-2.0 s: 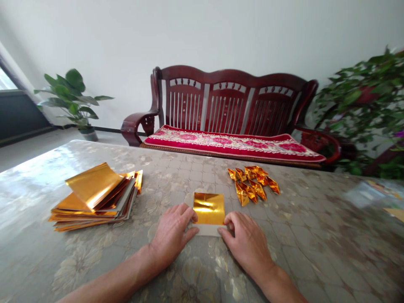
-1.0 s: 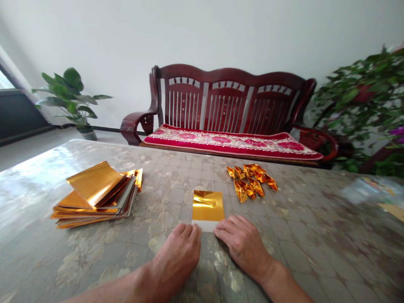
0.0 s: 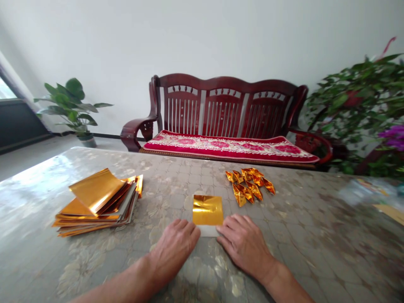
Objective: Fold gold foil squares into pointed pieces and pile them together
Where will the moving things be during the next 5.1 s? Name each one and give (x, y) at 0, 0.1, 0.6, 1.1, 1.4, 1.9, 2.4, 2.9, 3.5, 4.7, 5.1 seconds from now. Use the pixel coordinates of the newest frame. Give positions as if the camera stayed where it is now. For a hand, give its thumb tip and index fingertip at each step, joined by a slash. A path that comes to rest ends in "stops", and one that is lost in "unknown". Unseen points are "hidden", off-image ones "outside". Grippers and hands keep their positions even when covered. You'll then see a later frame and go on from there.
gold foil sheet with white back: (208, 215) (208, 216) (209, 216) (189, 251) (196, 234) (207, 217) (205, 219) stops
left hand: (194, 241)/(195, 242) (194, 239)/(196, 240) (198, 220)/(197, 225) (205, 216)/(210, 210) (197, 208)/(204, 204) (202, 236)/(207, 230) (203, 236)/(202, 237) (199, 227)/(199, 231) (195, 225)/(194, 232) (196, 226)/(194, 224) (194, 226)/(193, 225)
right hand: (219, 236)/(220, 234) (219, 233)/(220, 235) (222, 220)/(220, 228) (214, 232)/(210, 215) (222, 225)/(215, 223) (224, 228)/(217, 226) (217, 234)/(216, 237) (215, 227)/(216, 233) (218, 224)/(217, 228) stops

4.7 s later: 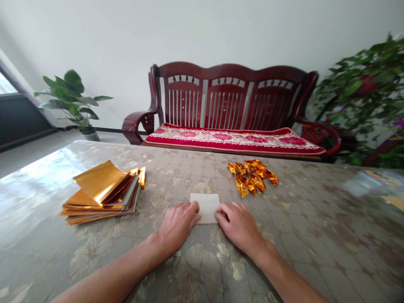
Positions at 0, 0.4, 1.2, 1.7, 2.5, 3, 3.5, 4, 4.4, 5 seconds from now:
left hand: (198, 215)/(196, 214) (197, 216)/(195, 215) (200, 221)/(194, 226) (198, 221)/(190, 225) (195, 226)/(189, 223) (194, 225)/(193, 219) (194, 219)/(190, 222) (192, 222)/(188, 224) (193, 223)/(188, 224) (196, 230)/(195, 220)
right hand: (220, 213)/(219, 216) (220, 213)/(218, 216) (215, 219)/(220, 222) (216, 219)/(219, 220) (217, 219)/(219, 220) (219, 218)/(220, 221) (219, 218)/(221, 223) (220, 219)/(225, 222) (223, 219)/(228, 224) (224, 220)/(228, 224)

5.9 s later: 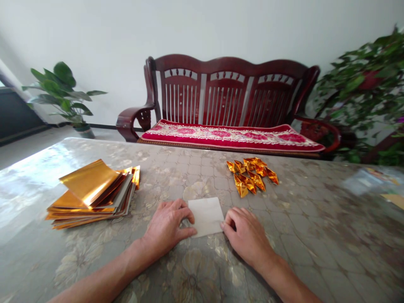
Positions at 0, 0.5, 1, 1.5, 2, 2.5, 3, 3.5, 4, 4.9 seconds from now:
gold foil sheet with white back: (206, 216) (206, 217) (206, 216) (206, 216) (206, 216) (207, 214) (206, 209) (207, 207) stops
left hand: (193, 230)/(191, 224) (193, 230)/(191, 224) (193, 229)/(191, 223) (199, 244)/(206, 239) (188, 252)/(197, 250) (192, 235)/(197, 235) (194, 226)/(196, 228) (195, 223)/(196, 224) (195, 222)/(197, 222) (197, 212)/(196, 210)
right hand: (226, 222)/(229, 228) (227, 224)/(228, 221) (223, 224)/(221, 228) (221, 230)/(218, 236) (228, 236)/(221, 239) (228, 226)/(223, 232) (219, 222)/(217, 226) (216, 223)/(215, 223) (218, 222)/(215, 224) (216, 217)/(214, 218)

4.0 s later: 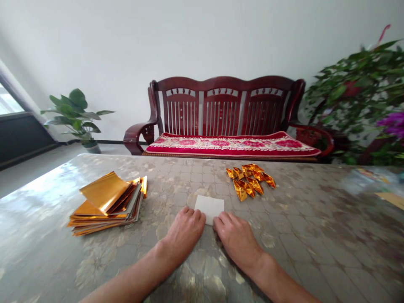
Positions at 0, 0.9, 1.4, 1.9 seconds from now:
left hand: (199, 225)/(201, 225) (201, 215)/(199, 215) (194, 218)/(195, 215) (197, 213)/(193, 195)

